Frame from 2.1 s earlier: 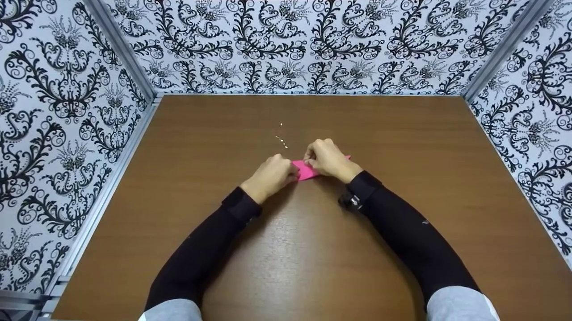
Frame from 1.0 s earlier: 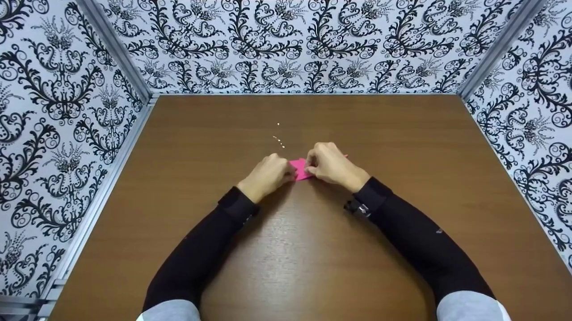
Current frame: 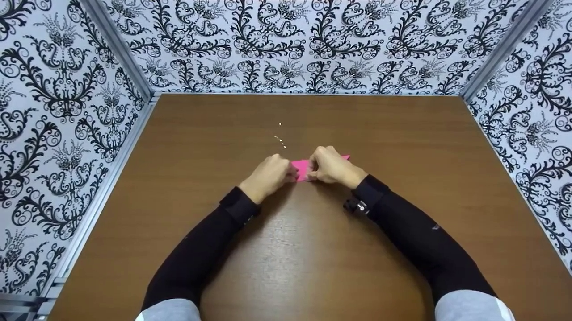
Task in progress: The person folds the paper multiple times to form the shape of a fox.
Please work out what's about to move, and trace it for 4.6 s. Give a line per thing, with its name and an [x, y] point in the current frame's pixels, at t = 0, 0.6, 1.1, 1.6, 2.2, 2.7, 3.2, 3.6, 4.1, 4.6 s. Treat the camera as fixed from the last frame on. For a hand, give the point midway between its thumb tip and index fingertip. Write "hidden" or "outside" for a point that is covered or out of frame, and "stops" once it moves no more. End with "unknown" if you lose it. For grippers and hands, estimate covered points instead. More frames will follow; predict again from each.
right hand: [310, 179] [327, 177] [340, 176] [339, 176] [337, 175] [339, 158] [341, 158] [340, 161] [341, 158] [342, 154]

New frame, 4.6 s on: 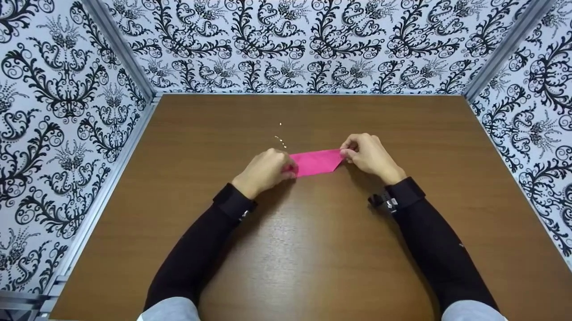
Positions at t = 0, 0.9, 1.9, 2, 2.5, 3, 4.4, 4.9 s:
pink origami paper: [301, 165] [304, 149] [301, 149] [301, 148] [302, 141] [310, 139] stops
left hand: [298, 177] [309, 147] [301, 149] [300, 147] [304, 137] [310, 138] [314, 141] [311, 137]
right hand: [342, 154] [341, 143] [339, 138] [341, 137] [335, 133] [333, 135] [331, 138] [321, 150]

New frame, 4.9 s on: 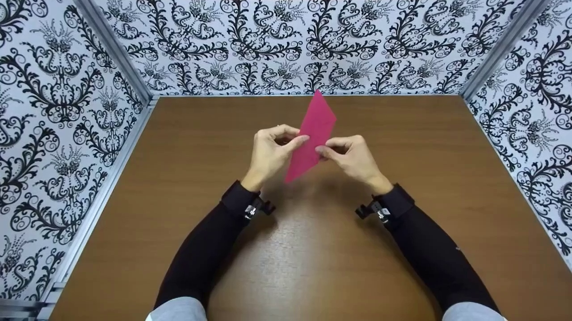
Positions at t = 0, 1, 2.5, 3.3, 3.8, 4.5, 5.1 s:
pink origami paper: [311, 138] [306, 130] [302, 146] [300, 168] [302, 176] [309, 177] [311, 178]
left hand: [308, 139] [302, 133] [302, 143] [302, 165] [305, 171] [302, 168] [300, 167]
right hand: [318, 152] [312, 163] [333, 133] [329, 150] [332, 163] [339, 167] [344, 169]

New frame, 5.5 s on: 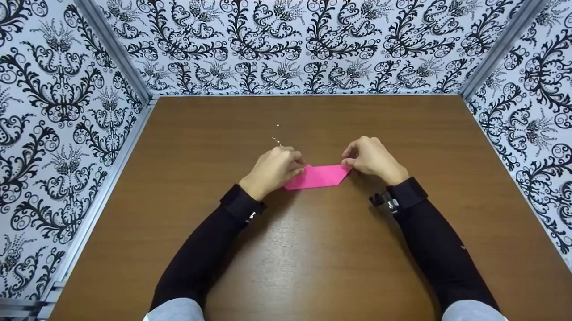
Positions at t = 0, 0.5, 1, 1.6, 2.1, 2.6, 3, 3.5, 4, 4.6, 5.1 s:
left hand: [305, 171] [310, 182] [306, 186] stops
right hand: [344, 163] [345, 163] [347, 166] [349, 168] [348, 167] [343, 172] [337, 178] [328, 190] [323, 196] [319, 199] [318, 201]

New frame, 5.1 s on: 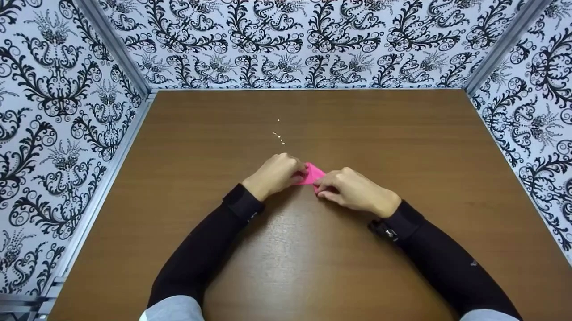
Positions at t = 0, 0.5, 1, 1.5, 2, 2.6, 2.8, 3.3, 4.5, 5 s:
right hand: [319, 197] [319, 197] [320, 201] [327, 169] [318, 169] [319, 168] [319, 169] [324, 172] [338, 182] [341, 182]

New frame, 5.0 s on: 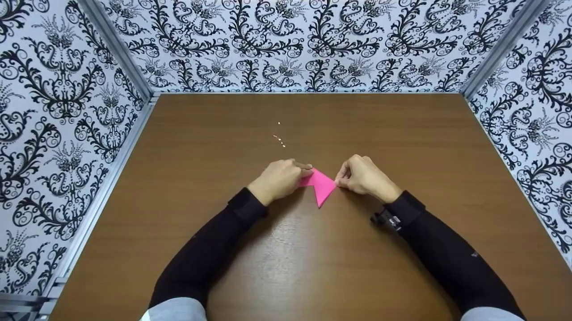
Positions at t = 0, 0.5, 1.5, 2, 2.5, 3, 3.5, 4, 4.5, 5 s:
left hand: [310, 177] [311, 177] [314, 179] [300, 173] [278, 170] [278, 172] [281, 167] [285, 169] [295, 175] [305, 186]
right hand: [341, 184] [334, 176] [320, 180] stops

